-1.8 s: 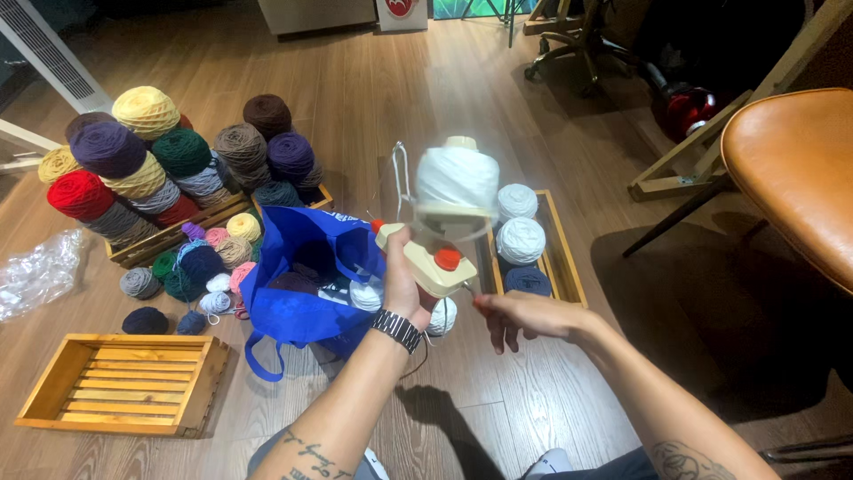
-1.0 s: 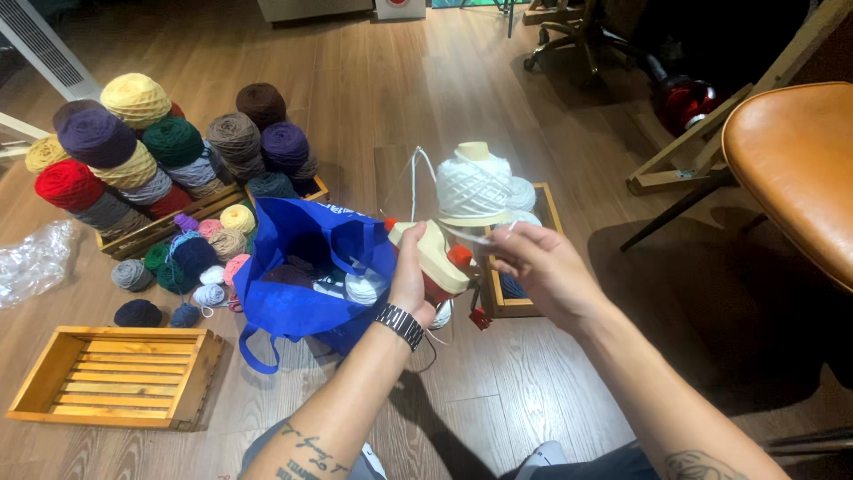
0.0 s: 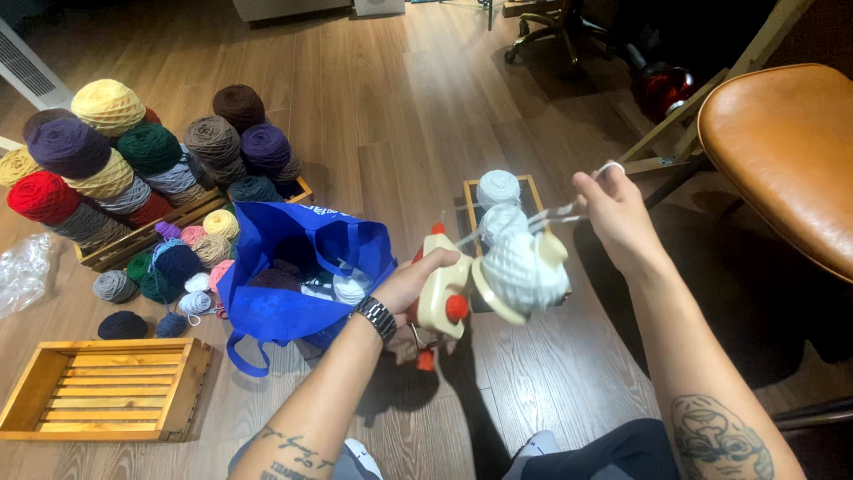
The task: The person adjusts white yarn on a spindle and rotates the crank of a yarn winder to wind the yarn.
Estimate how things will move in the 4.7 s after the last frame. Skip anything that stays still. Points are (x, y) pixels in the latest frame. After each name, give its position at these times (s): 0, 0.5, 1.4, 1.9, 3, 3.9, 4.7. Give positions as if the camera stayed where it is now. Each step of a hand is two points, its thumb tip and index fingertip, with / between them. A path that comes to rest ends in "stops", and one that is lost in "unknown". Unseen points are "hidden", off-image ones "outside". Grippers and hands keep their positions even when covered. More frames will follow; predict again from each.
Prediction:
cream yarn winder with red crank: (454, 281) (429, 262) (405, 256) (407, 266) (413, 241) (395, 234) (387, 236)
white wound yarn: (525, 271) (488, 231) (464, 227) (477, 249) (457, 182) (429, 165) (422, 171)
left hand: (468, 258)/(453, 271) (429, 232)/(422, 249) (406, 227)/(398, 239) (414, 237)/(410, 242) (390, 212)/(411, 206) (364, 206)/(387, 200) (361, 208)/(383, 208)
right hand: (577, 176)/(587, 168) (540, 235)/(525, 234) (502, 266)/(484, 259) (511, 236)/(501, 226) (436, 311)/(436, 323) (405, 324)/(395, 336) (445, 403)/(460, 412)

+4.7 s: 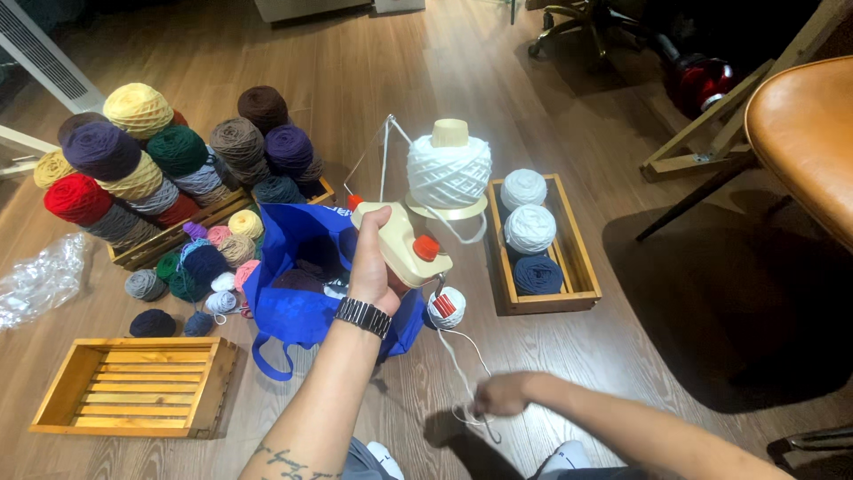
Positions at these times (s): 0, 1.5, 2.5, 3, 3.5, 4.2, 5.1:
cream yarn winder with red crank: (413, 240) (482, 271) (432, 252) (453, 257) (464, 266) (455, 253) (410, 236)
white wound yarn: (448, 172) (521, 214) (454, 189) (479, 192) (505, 207) (468, 177) (394, 154)
left hand: (387, 211)/(409, 211) (460, 233)/(486, 259) (400, 225)/(431, 236) (427, 222)/(450, 241) (442, 228)/(465, 248) (424, 224)/(456, 238) (361, 221)/(400, 219)
right hand: (469, 409)/(484, 418) (524, 260)/(510, 253) (455, 420)/(471, 411) (513, 229)/(519, 214) (546, 213)/(551, 204) (463, 315)/(456, 318) (450, 392)/(474, 402)

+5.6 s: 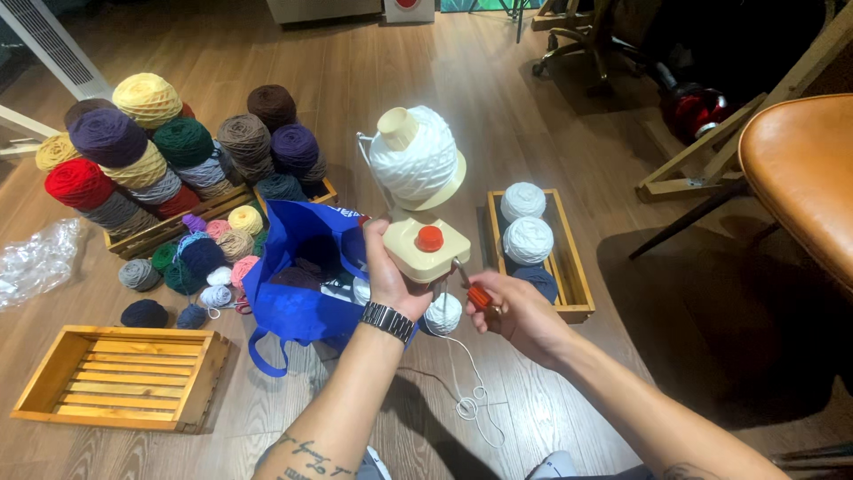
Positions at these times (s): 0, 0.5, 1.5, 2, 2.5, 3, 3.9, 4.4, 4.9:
cream yarn winder with red crank: (426, 237) (446, 247) (429, 242) (432, 240) (439, 245) (454, 252) (440, 268) (457, 292) (455, 273)
white wound yarn: (413, 156) (463, 179) (437, 165) (447, 164) (466, 182) (489, 194) (495, 238) (529, 295) (518, 239)
left hand: (392, 214)/(421, 212) (425, 226)/(428, 231) (402, 225)/(402, 228) (405, 218)/(401, 223) (419, 216)/(409, 224) (447, 218)/(419, 242) (445, 235)/(430, 251) (475, 267)/(458, 277) (451, 238)/(464, 258)
right hand: (483, 276)/(459, 285) (492, 269)/(499, 270) (449, 316)/(457, 312) (446, 322)/(453, 317) (468, 309)/(475, 306) (507, 238)/(515, 239) (569, 264)/(566, 265) (515, 304)/(512, 262) (439, 367)/(434, 379)

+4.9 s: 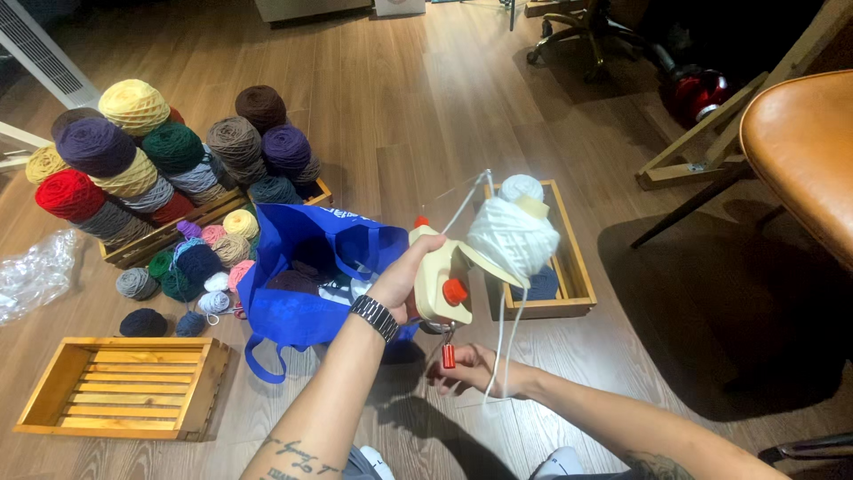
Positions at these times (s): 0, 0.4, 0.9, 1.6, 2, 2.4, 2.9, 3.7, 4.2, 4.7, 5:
cream yarn winder with red crank: (449, 273) (434, 264) (427, 259) (438, 260) (437, 261) (448, 270) (473, 283) (433, 243) (415, 241) stops
white wound yarn: (513, 236) (481, 209) (468, 203) (475, 202) (478, 207) (497, 221) (521, 225) (424, 164) (405, 162) (405, 159) (384, 156)
left hand: (443, 238)/(458, 257) (418, 228)/(441, 240) (408, 226)/(431, 240) (426, 226)/(438, 241) (428, 226)/(442, 240) (442, 234)/(454, 253) (463, 244)/(483, 264) (397, 217)/(435, 228) (373, 222)/(410, 224) (365, 214)/(408, 218) (373, 216)/(402, 216)
right hand: (438, 369)/(433, 382) outside/(527, 478) (499, 461)/(502, 470) (493, 247)/(502, 232) (512, 246)/(515, 242) (535, 238)/(535, 226) (519, 241)/(518, 229) (459, 309)/(477, 329) (446, 401)/(481, 399) (455, 419)/(488, 408) (455, 351)/(451, 362)

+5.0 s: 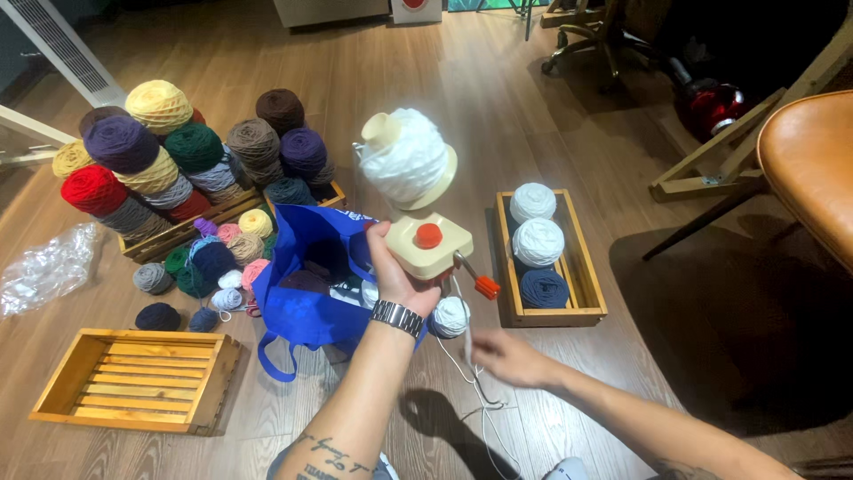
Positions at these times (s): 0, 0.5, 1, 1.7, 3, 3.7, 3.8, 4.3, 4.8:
white wound yarn: (404, 157) (389, 152) (409, 151) (426, 156) (452, 170) (425, 161) (440, 162) (446, 155) (457, 162)
left hand: (391, 215)/(418, 216) (385, 219)/(415, 212) (392, 213)/(425, 207) (406, 215)/(423, 208) (415, 223)/(422, 224) (399, 226)/(410, 227) (407, 227)/(413, 226) (420, 221)/(418, 229) (412, 221)/(413, 224)
right hand: (465, 352)/(460, 363) (459, 305)/(449, 330) (462, 320)/(459, 344) (503, 269)/(494, 268) (476, 297)/(474, 279) (486, 290)/(484, 279) (490, 282)/(492, 269) (508, 249)/(509, 231) (509, 247)/(514, 223)

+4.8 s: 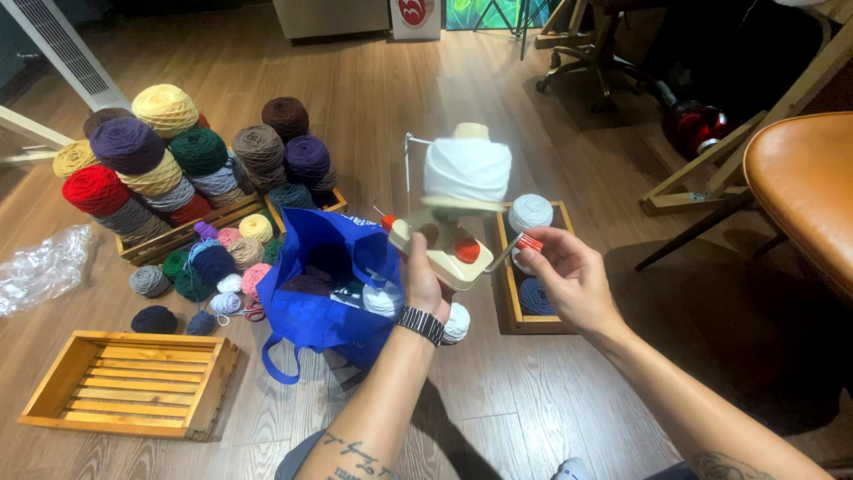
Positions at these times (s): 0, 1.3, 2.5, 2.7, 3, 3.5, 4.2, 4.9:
cream yarn winder with red crank: (449, 244) (450, 251) (474, 264) (473, 266) (474, 268) (464, 261) (494, 280) (474, 268)
white wound yarn: (468, 171) (465, 182) (521, 213) (525, 216) (524, 220) (498, 199) (531, 211) (489, 190)
left hand: (423, 226)/(421, 230) (440, 233)/(436, 242) (479, 253)/(454, 260) (484, 253)/(451, 254) (484, 250)/(441, 246) (460, 241)/(438, 264) (486, 245)/(506, 256) (459, 239)/(482, 248)
right hand: (519, 251)/(523, 228) (512, 255)/(518, 248) (551, 224)/(551, 209) (553, 218)/(553, 210) (547, 219)/(547, 218) (517, 263)/(511, 251) (566, 229)/(549, 216) (517, 295)/(500, 270)

